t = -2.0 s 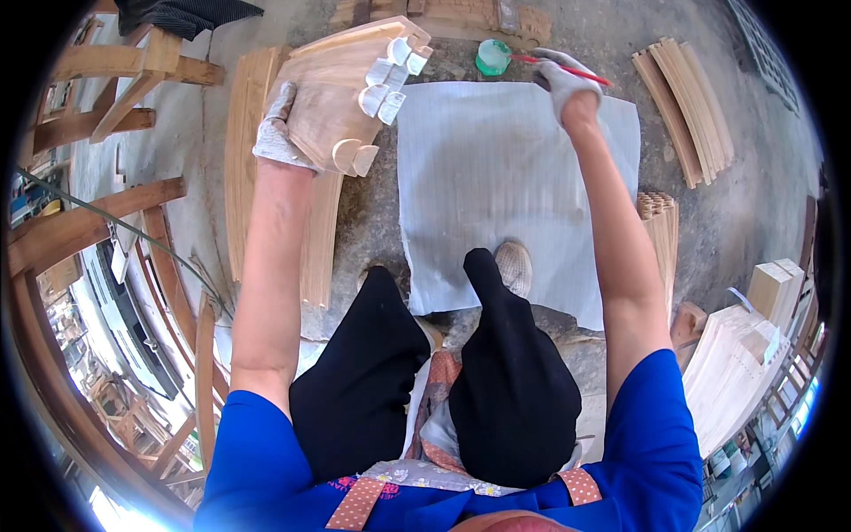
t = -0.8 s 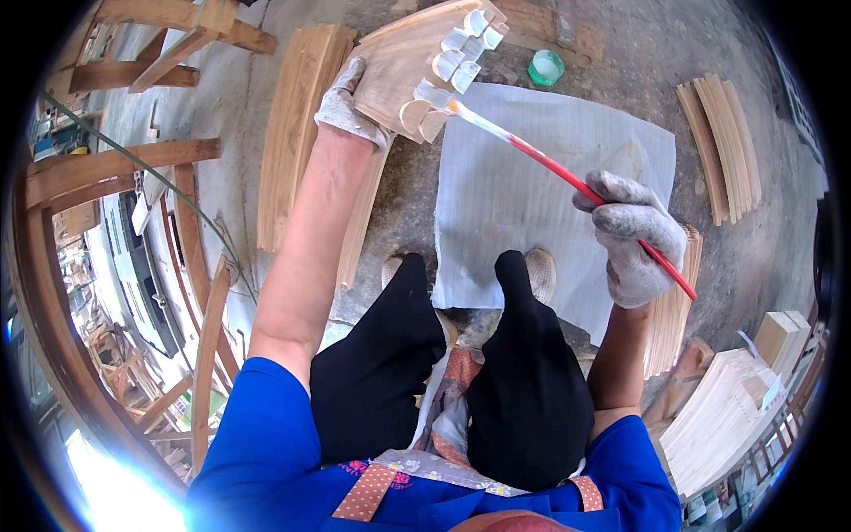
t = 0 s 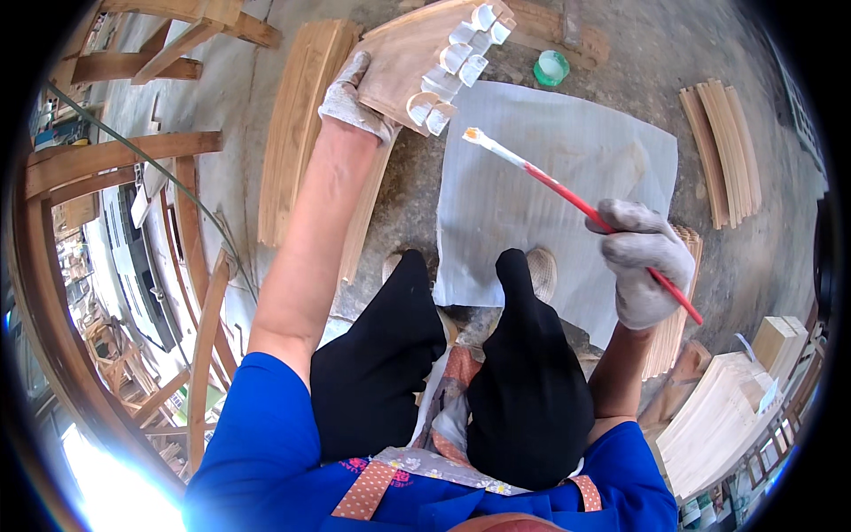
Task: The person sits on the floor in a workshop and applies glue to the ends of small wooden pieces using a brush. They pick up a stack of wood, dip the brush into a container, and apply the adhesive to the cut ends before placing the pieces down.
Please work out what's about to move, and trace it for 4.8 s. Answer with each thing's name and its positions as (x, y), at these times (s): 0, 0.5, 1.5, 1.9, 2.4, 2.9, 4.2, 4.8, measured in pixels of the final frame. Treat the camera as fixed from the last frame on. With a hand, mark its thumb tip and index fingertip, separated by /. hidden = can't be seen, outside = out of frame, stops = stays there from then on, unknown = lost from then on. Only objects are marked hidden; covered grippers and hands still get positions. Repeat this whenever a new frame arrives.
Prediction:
red-handled glue brush: (588, 211) (587, 186) (730, 222) (565, 139) (568, 151) (599, 86) (632, 143) (635, 168)
stack of short wooden boards with tenons: hidden hidden (385, 64) (494, 151) (490, 111) (407, 81) (425, 77) (431, 77)
right hand: (609, 259)/(610, 250) (646, 235)/(640, 202) (744, 240)/(729, 197) (551, 186)/(551, 142) (527, 126)/(532, 115) (594, 77)/(589, 75) (680, 205)/(666, 166) (666, 226)/(664, 194)

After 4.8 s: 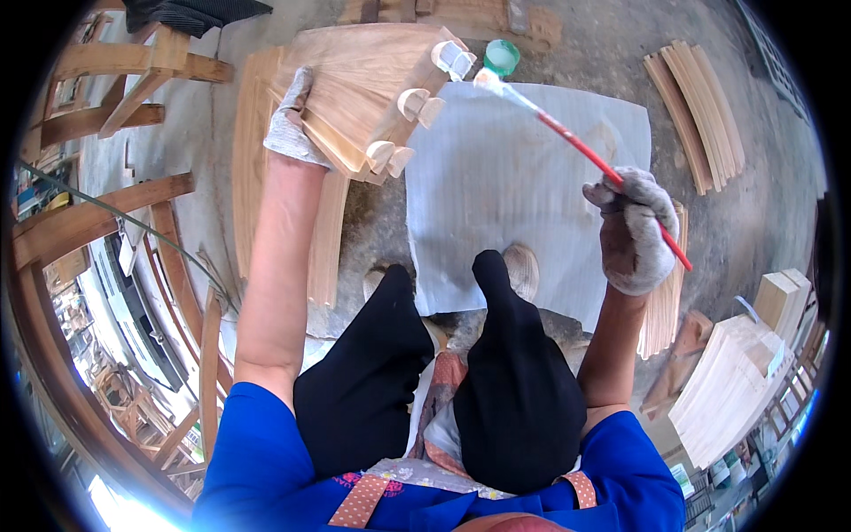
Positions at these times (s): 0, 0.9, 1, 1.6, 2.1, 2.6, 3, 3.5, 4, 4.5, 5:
red-handled glue brush: (592, 157) (553, 166) (553, 165) (553, 177) (534, 184) (535, 153) (580, 123) (542, 69) (550, 65) (521, 175) (518, 185)
right hand: (635, 215)/(628, 181) (602, 222)/(592, 193) (602, 221)/(592, 191) (617, 246)/(607, 216) (583, 237)/(573, 210) (628, 175)/(587, 153) (640, 152)/(612, 129) (533, 62)/(531, 61) (598, 92)/(582, 80) (569, 210)/(561, 192) (577, 228)/(569, 211)

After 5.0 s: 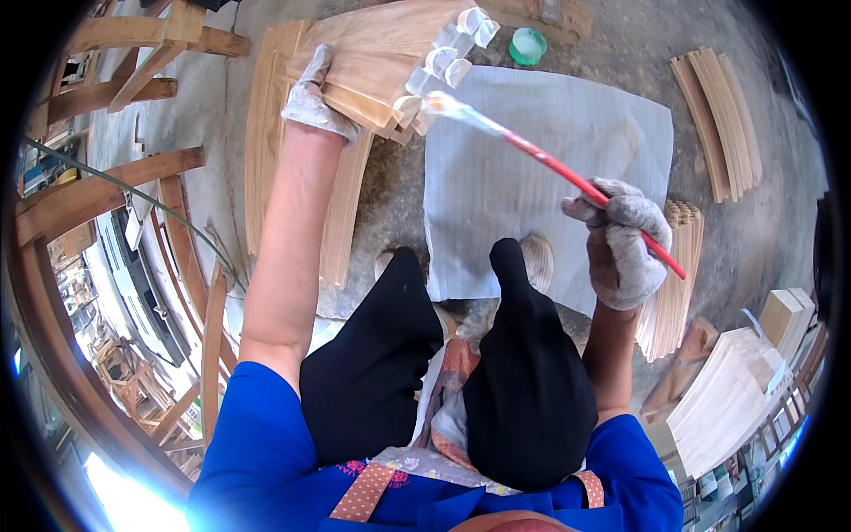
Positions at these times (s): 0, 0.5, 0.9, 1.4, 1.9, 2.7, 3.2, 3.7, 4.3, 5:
red-handled glue brush: (569, 177) (562, 179) (622, 85) (581, 42) (583, 51) (583, 51) (583, 51) (583, 51) (583, 51) (594, 59)
stack of short wooden boards with tenons: (386, 66) (387, 64) (385, 76) (424, 61) (521, 177) (534, 170) (526, 173) stops
stack of long wooden boards with notched ends: (266, 133) (266, 133) (266, 133) (266, 133) (266, 133) (266, 133) (266, 133) (265, 142) (274, 133) (251, 167)
left hand: (331, 49)/(351, 47) (329, 47)/(345, 44) (328, 43)/(338, 43) (428, 72)/(402, 46) (504, 185)/(508, 155) (530, 118)/(522, 119) (407, 140)/(374, 80) (295, 160)/(239, 154) (275, 163)/(231, 138) (244, 195)/(250, 188)
right hand: (609, 226)/(604, 209) (596, 215)/(590, 202) (627, 83)/(619, 77) (559, 34)/(556, 44) (608, 252)/(602, 242) (597, 272)/(593, 267) (592, 277)/(588, 270) (590, 269)/(587, 261) (598, 35)/(596, 48) (590, 41)/(581, 49)

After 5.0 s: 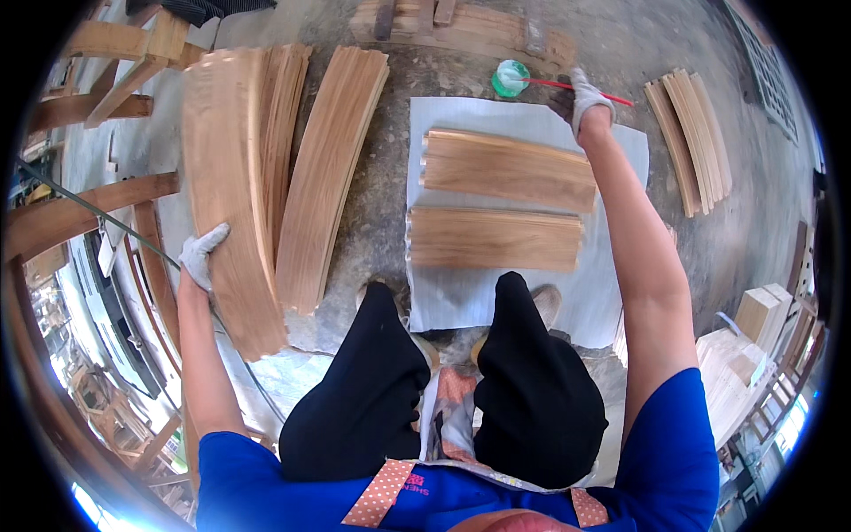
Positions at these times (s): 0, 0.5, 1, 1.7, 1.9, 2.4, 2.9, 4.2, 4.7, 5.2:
red-handled glue brush: (572, 88) (555, 76) (555, 86) (617, 377) (601, 379) hidden hidden (591, 384) (588, 368) hidden
small green glue cup: (511, 78) (511, 78) (541, 102) (591, 358) (582, 358) (591, 368) (602, 380) stops
stack of long wooden boards with notched ends: (230, 199) (240, 220) (225, 215) (173, 157) (490, 235) (667, 434) (684, 467) (667, 463) (670, 463) (666, 447)
left hand: (223, 229)/(229, 222) (200, 231)/(208, 214) (185, 206)/(183, 190) unknown
right hand: (569, 71)/(559, 78) (499, 85)/(526, 76) (527, 112)/(556, 95) (588, 354)/(597, 356) (580, 354)/(588, 359) (626, 492)/(660, 465) (665, 497)/(678, 468) (594, 377)/(589, 372) (593, 357)/(589, 353) (601, 375)/(598, 370)

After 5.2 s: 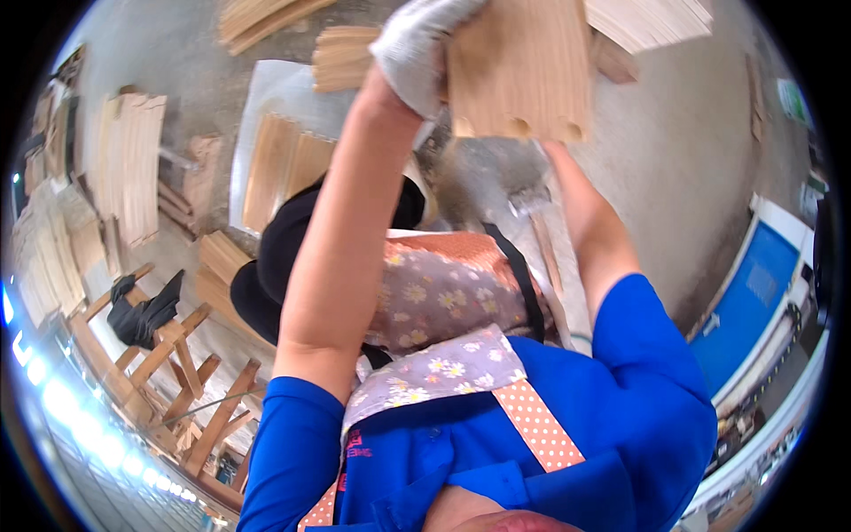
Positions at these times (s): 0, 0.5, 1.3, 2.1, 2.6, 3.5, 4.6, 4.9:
red-handled glue brush: hidden hidden (576, 121) (701, 201) (700, 206) (707, 256) (689, 243) (679, 243)
stack of long wooden boards with notched ends: (519, 66) (540, 32) (541, 51) (565, 30) (574, 31) outside (602, 32) (601, 29)
left hand: (453, 2)/outside (476, 4)/(486, 1) outside outside outside (567, 8)/outside outside outside
right hand: (529, 110)/(533, 109) (537, 114)/(540, 114) (561, 108)/(556, 112) (718, 206)/(703, 199) (720, 208)/(701, 197) (710, 216)/(695, 205) (679, 223)/(685, 198) (665, 215)/(672, 198)

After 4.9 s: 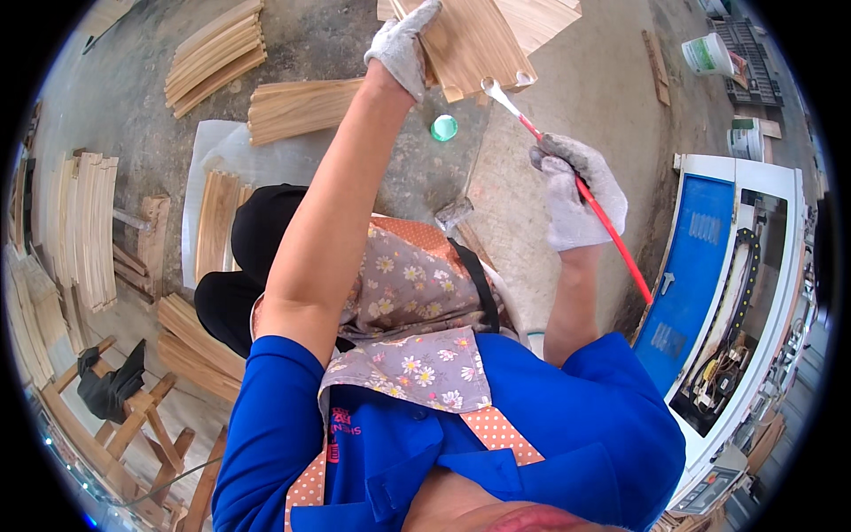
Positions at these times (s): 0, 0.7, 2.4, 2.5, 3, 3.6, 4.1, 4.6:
red-handled glue brush: (574, 180) (557, 193) (561, 84) (623, 112) (586, 154) (593, 156) (575, 159) (559, 159)
left hand: (432, 10)/(437, 7) (444, 6)/(449, 2) (433, 16)/(450, 18) (424, 19)/(435, 19) (423, 19)/(428, 19) (429, 19)/(431, 21) (431, 20)/(436, 20) (436, 17)/(443, 19)
right hand: (554, 162)/(554, 145) (541, 176)/(538, 157) (554, 40)/(551, 24) (616, 97)/(607, 75) (573, 133)/(564, 118) (579, 132)/(569, 118) (561, 139)/(555, 122) (539, 146)/(531, 124)

